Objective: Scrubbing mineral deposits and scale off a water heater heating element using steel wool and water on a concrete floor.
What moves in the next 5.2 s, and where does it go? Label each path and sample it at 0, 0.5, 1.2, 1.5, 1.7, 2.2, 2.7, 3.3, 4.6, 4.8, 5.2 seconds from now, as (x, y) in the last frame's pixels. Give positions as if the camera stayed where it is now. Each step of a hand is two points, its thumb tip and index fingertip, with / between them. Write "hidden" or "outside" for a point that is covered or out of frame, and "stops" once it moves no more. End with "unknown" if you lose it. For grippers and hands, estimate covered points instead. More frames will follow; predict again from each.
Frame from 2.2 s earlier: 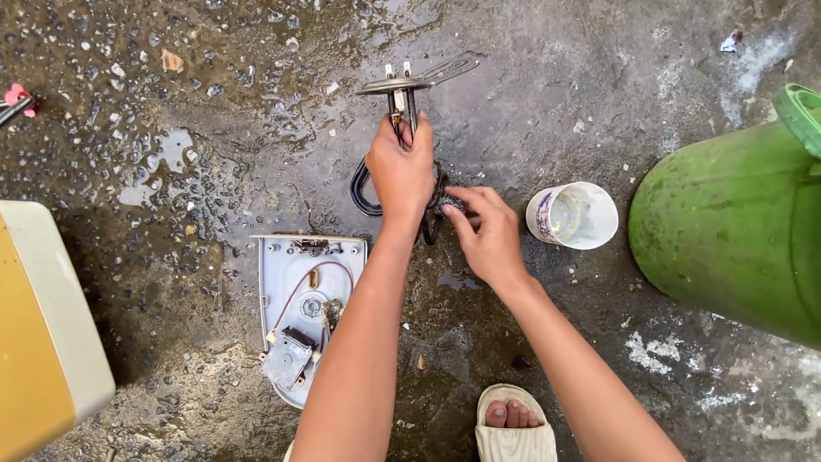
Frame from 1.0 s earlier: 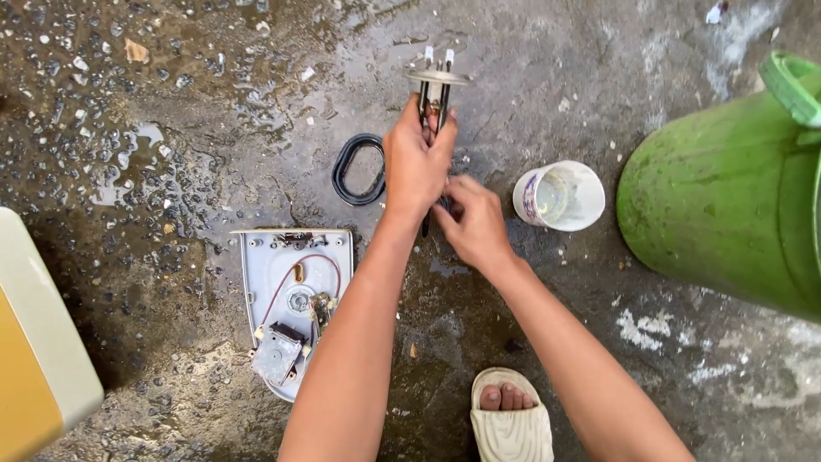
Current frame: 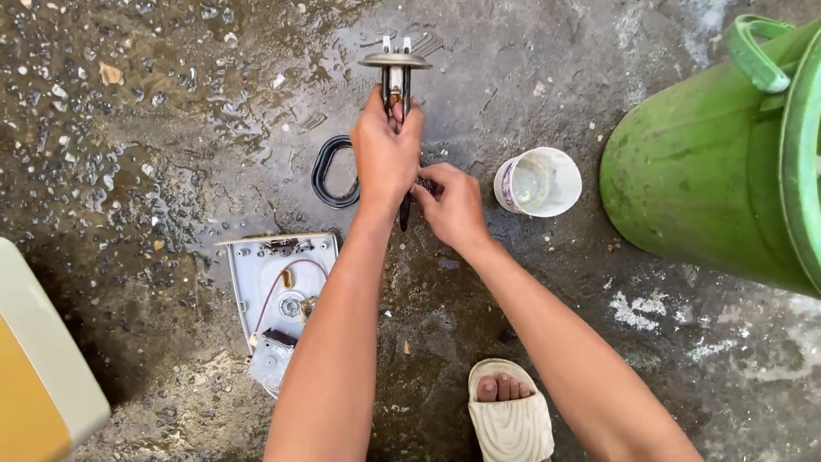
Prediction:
metal heating element with oval flange: (399, 128) (390, 120) (327, 170) (328, 169) (327, 171) (327, 177) (326, 176) (415, 228) (421, 240) (422, 246) (399, 252)
steel wool scrubber: (427, 187) (421, 219) (410, 186) (409, 186) (403, 204) (412, 165) (410, 184) (502, 185) (470, 160) (477, 165) (447, 168)
left hand: (414, 108)/(406, 115) (398, 97)/(395, 112) (310, 129)/(317, 135) (308, 134)/(309, 136) (308, 134)/(308, 140) (309, 142)/(309, 147) (311, 151)/(308, 152) (363, 206)/(379, 227) (476, 206)/(424, 185) (465, 205)/(441, 204) (439, 217)/(413, 206)
right hand: (420, 192)/(419, 177) (411, 223)/(404, 209) (403, 180)/(397, 171) (398, 181)/(396, 174) (397, 203)/(389, 193) (407, 165)/(404, 155) (404, 181)/(397, 172) (515, 187)/(506, 165) (455, 166)/(453, 143) (470, 171)/(465, 151) (439, 173)/(436, 162)

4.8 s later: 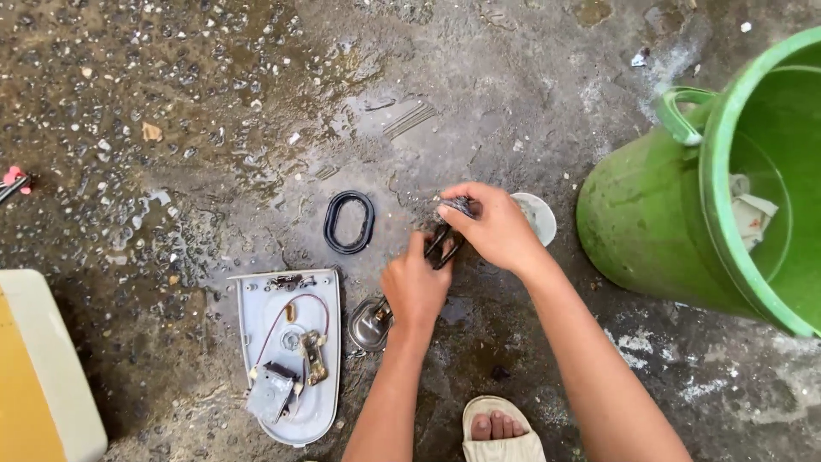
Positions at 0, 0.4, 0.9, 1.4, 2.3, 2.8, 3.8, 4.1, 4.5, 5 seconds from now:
metal heating element with oval flange: (410, 280) (391, 285) (387, 286) (385, 286) (388, 284) (390, 285) (391, 287) (387, 287) (383, 282) (320, 352)
steel wool scrubber: (455, 208) (432, 211) (427, 215) (422, 209) (427, 210) (440, 215) (450, 239) (436, 274) (657, 372) hidden
left hand: (448, 243)/(427, 243) (427, 254)/(404, 244) (418, 246)/(399, 248) (418, 245)/(396, 248) (420, 246)/(398, 248) (420, 247)/(400, 250) (432, 260)/(401, 249) (423, 262)/(403, 246) (397, 289)/(380, 262) (348, 356)/(333, 349)
right hand: (449, 213)/(445, 197) (425, 216)/(422, 206) (418, 220)/(417, 210) (414, 214)/(408, 211) (414, 216)/(412, 213) (428, 218)/(427, 213) (435, 237)/(430, 230) (423, 277)/(417, 267) (645, 352)/(618, 349) (508, 271)/(547, 218)

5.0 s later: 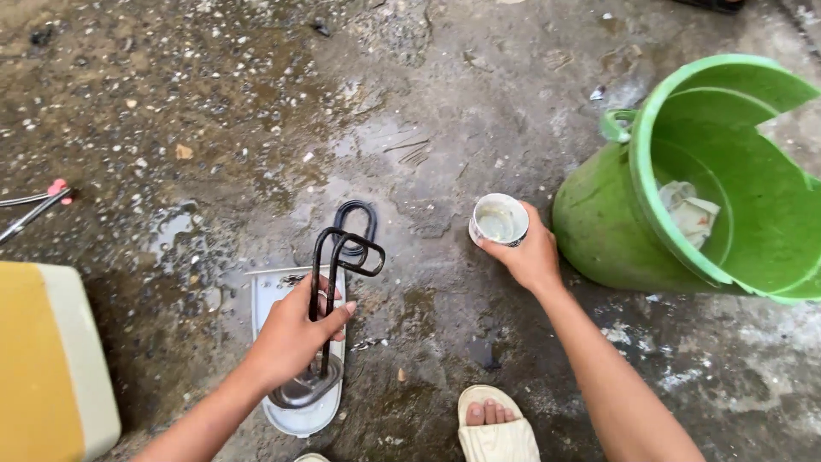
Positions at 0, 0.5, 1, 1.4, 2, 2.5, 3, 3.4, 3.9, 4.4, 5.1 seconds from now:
metal heating element with oval flange: (325, 308) (312, 267) (320, 282) (355, 254) (403, 245) (413, 233) (408, 246) (414, 269) (409, 254) (408, 259) (378, 241)
white plastic cup with purple print: (498, 222) (577, 200) (650, 180) (726, 167) (473, 202) (456, 230) (478, 214) (461, 219) (463, 234) (459, 229) (476, 219)
left hand: (348, 311)/(336, 308) (326, 256)/(320, 243) (335, 265)/(333, 264) (366, 235)/(365, 240) (403, 206)/(414, 208) (419, 207)/(436, 239) (433, 228)/(436, 270) (440, 251)/(411, 248) (436, 239)/(421, 226) (427, 225)/(417, 230) (374, 272)/(378, 265)

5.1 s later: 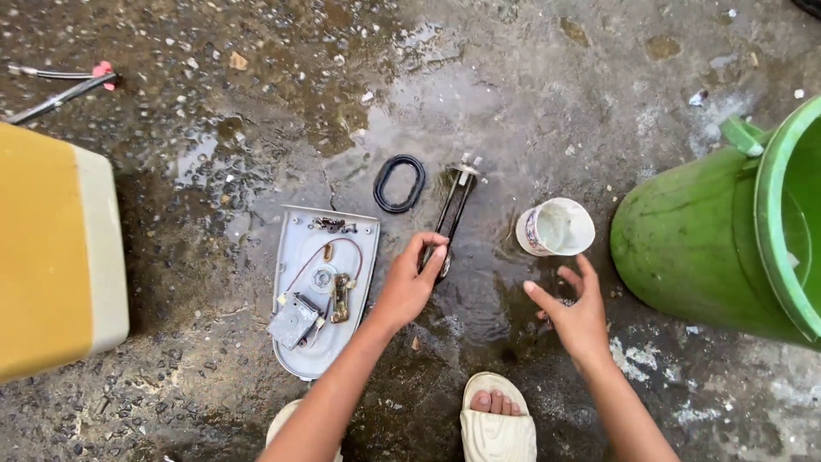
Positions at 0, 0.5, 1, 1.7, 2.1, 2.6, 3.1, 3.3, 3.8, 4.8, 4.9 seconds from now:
metal heating element with oval flange: (450, 216) (461, 227) (455, 202) (506, 207) (509, 202) (483, 229) (496, 218) (497, 216) (503, 218) (505, 216) (503, 210)
steel wool scrubber: hidden (501, 303) (532, 262) (511, 243) (499, 238) (493, 252) (528, 251) (555, 247) (545, 245) (545, 216) (582, 203)
left hand: (441, 248)/(443, 241) (474, 278)/(439, 245) (504, 241)/(477, 231) (513, 195)/(494, 213) (507, 199)/(497, 200) (453, 288)/(454, 260) (489, 246)/(488, 224) (490, 242)/(486, 223) (494, 232)/(494, 228) (514, 235)/(523, 206) (514, 233)/(524, 204)
right hand: (533, 287)/(581, 264) (507, 284)/(503, 271) (531, 261)/(536, 243) (503, 246)/(512, 225) (490, 243)/(495, 227) (503, 252)/(498, 243) (539, 251)/(532, 231) (547, 256)/(561, 232) (531, 249)/(542, 224) (547, 222)/(544, 193) (573, 210)/(578, 185)

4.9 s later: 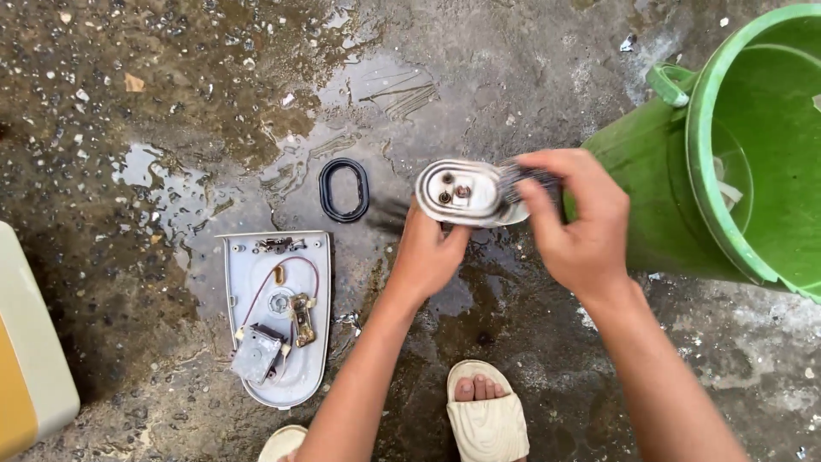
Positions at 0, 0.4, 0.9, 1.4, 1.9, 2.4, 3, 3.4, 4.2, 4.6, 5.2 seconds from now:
metal heating element with oval flange: (449, 196) (435, 215) (415, 184) (405, 207) (417, 211) (418, 215) (419, 236) (434, 255) (414, 205) (414, 204) (410, 199)
steel wool scrubber: (526, 184) (495, 191) (463, 180) (449, 218) (462, 177) (471, 203) (483, 190) (491, 246) (471, 219) (468, 179) (464, 183)
left hand: (463, 220)/(470, 187) (453, 215)/(411, 185) (442, 219)/(388, 146) (424, 240)/(400, 148) (421, 253)/(418, 158) (416, 255)/(418, 161) (400, 279)/(435, 179) (439, 323)/(452, 199) (436, 231)/(428, 171) (433, 234)/(433, 172) (425, 233)/(425, 170)
right hand: (518, 192)/(519, 164) (487, 200)/(490, 167) (449, 181)/(449, 163) (441, 214)/(438, 198) (445, 189)/(443, 176) (446, 209)/(445, 199) (465, 190)/(467, 179) (489, 253)/(492, 222) (451, 212)/(448, 199) (447, 182)/(445, 170) (447, 185)/(446, 173)

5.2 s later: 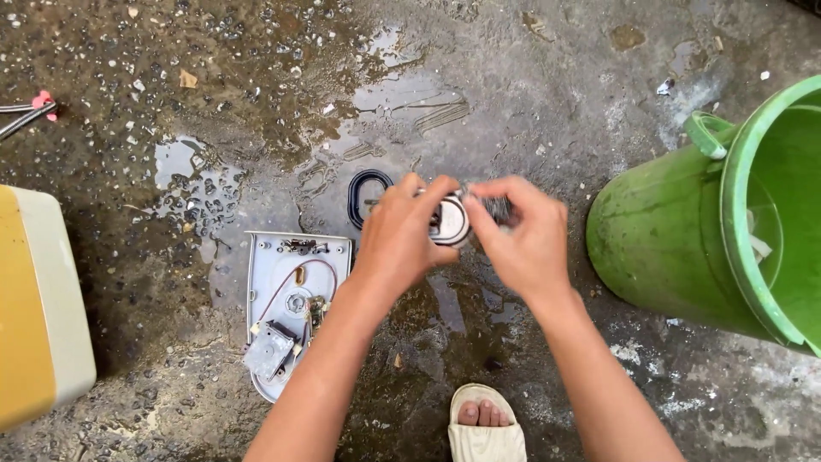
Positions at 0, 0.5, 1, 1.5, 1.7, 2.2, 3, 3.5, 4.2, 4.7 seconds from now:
metal heating element with oval flange: (434, 217) (412, 203) (407, 246) (400, 234) (408, 247) (398, 188) (411, 191) (405, 207) (406, 200) (410, 194)
steel wool scrubber: (491, 208) (522, 240) (480, 269) (451, 261) (445, 250) (435, 198) (440, 171) hidden hidden hidden
left hand: (445, 251)/(452, 190) (376, 228)/(437, 178) (414, 313)/(410, 208) (424, 264)/(387, 194) (422, 257)/(394, 210) (417, 200)/(407, 175) (437, 202)/(415, 178) (418, 248)/(389, 225) (410, 238)/(393, 236) (410, 240)/(392, 237)
right hand: (474, 208)/(474, 197) (514, 248)/(512, 222) (477, 290)/(478, 255) (456, 269)/(457, 238) (436, 260)/(434, 234) (428, 204)/(427, 178) (437, 182)/(435, 168) (426, 209)/(427, 197) (421, 194)/(431, 195) (415, 193)/(422, 189)

